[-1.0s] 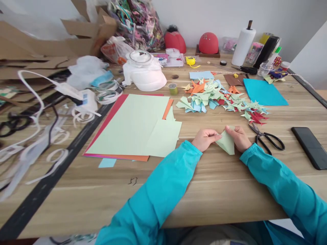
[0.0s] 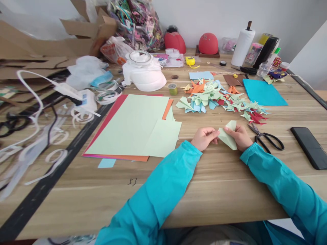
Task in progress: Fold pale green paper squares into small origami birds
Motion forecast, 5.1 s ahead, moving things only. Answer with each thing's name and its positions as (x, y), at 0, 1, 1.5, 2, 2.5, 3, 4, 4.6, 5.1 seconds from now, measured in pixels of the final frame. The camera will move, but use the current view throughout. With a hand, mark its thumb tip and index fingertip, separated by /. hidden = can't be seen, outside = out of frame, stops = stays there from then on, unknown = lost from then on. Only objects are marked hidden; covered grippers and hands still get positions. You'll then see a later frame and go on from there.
pale green folded paper: (228, 136) (228, 136) (227, 133) (222, 122) (223, 123) (224, 123) (224, 126) (223, 123) (219, 124)
left hand: (222, 132)/(218, 139) (218, 136)/(218, 139) (222, 132)/(219, 137) (218, 128)/(217, 129) (220, 129)/(217, 132) (219, 128)/(216, 129) (220, 131)/(218, 133) (220, 131)/(218, 132) (221, 133)/(220, 131)
right hand: (223, 130)/(224, 133) (223, 128)/(224, 132) (225, 128)/(223, 130) (223, 129)/(222, 130) (221, 131)/(223, 132) (221, 131)/(224, 133) (221, 132)/(222, 129) (221, 132)/(224, 128) (223, 131)/(225, 122)

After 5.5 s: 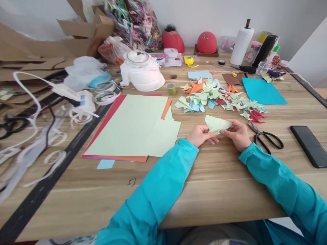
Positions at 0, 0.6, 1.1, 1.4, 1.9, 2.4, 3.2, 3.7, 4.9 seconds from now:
left hand: (221, 134)/(220, 134) (222, 136)/(219, 134) (222, 134)/(218, 132) (222, 133)/(219, 132) (222, 133)/(219, 136) (223, 134)/(220, 138) (222, 134)/(218, 137) (223, 134)/(218, 139) (223, 138)/(220, 142)
right hand: (221, 132)/(223, 121) (222, 132)/(223, 122) (218, 133)/(219, 133) (218, 131)/(221, 134) (222, 129)/(223, 133) (221, 129)/(222, 135) (221, 129)/(222, 136) (218, 135)/(218, 133) (218, 137)/(220, 137)

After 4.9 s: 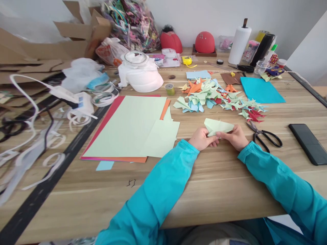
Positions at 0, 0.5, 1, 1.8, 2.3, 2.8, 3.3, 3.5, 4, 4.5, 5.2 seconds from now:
pale green folded paper: (217, 127) (221, 123) (222, 125) (222, 124) (222, 124) (223, 126) (224, 126) (223, 127) (222, 129) (223, 126) (225, 125)
right hand: (217, 136)/(219, 136) (221, 130)/(221, 131) (217, 137)/(218, 132) (219, 133)/(220, 134) (216, 135)/(218, 139) (216, 136)/(218, 141) (219, 130)/(221, 140) (219, 131)/(221, 141) (216, 138)/(218, 144) (218, 131)/(219, 142) (217, 133)/(220, 139)

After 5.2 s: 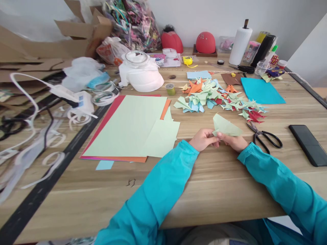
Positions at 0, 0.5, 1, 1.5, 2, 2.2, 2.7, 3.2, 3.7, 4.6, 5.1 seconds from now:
left hand: (223, 138)/(219, 142) (223, 138)/(220, 142) (221, 132)/(218, 140) (219, 128)/(217, 141) (221, 134)/(219, 141) (224, 138)/(219, 142) (223, 137)/(218, 140) (222, 138)/(219, 140) (224, 137)/(218, 142) (222, 137)/(218, 140) (220, 132)/(215, 137)
right hand: (218, 134)/(220, 140) (220, 129)/(222, 141) (214, 142)/(215, 144) (215, 140)/(216, 144) (221, 128)/(223, 142) (220, 128)/(222, 140) (218, 134)/(222, 141) (216, 136)/(219, 141) (217, 135)/(222, 143) (216, 134)/(224, 144) (215, 139)/(216, 141)

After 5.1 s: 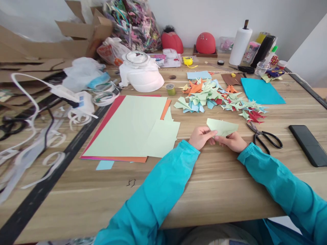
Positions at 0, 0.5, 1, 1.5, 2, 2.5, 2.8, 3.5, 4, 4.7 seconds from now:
pale green folded paper: (221, 127) (219, 128) (218, 129) (217, 128) (215, 120) (215, 119) (217, 119) (215, 129) (218, 131) (215, 132)
left hand: (221, 132)/(215, 138) (218, 129)/(217, 137) (211, 122)/(214, 132) (223, 138)/(218, 137) (216, 127)/(212, 126) (213, 130)/(215, 124) (212, 124)/(213, 125) (207, 123)/(206, 120) (214, 128)/(212, 122) (212, 128)/(212, 120)
right hand: (215, 139)/(217, 142) (221, 128)/(223, 141) (220, 131)/(219, 134) (222, 129)/(223, 137) (226, 120)/(220, 131) (223, 121)/(221, 130) (224, 122)/(221, 125) (219, 128)/(224, 122) (220, 125)/(222, 125) (220, 127)/(218, 125)

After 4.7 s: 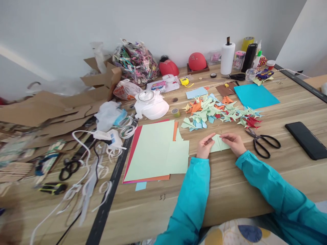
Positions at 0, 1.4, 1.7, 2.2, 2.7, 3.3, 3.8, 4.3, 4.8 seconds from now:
left hand: (215, 141)/(214, 133) (217, 142)/(216, 138) (217, 142)/(216, 139) (218, 141)/(217, 141) (216, 139)/(215, 138) stops

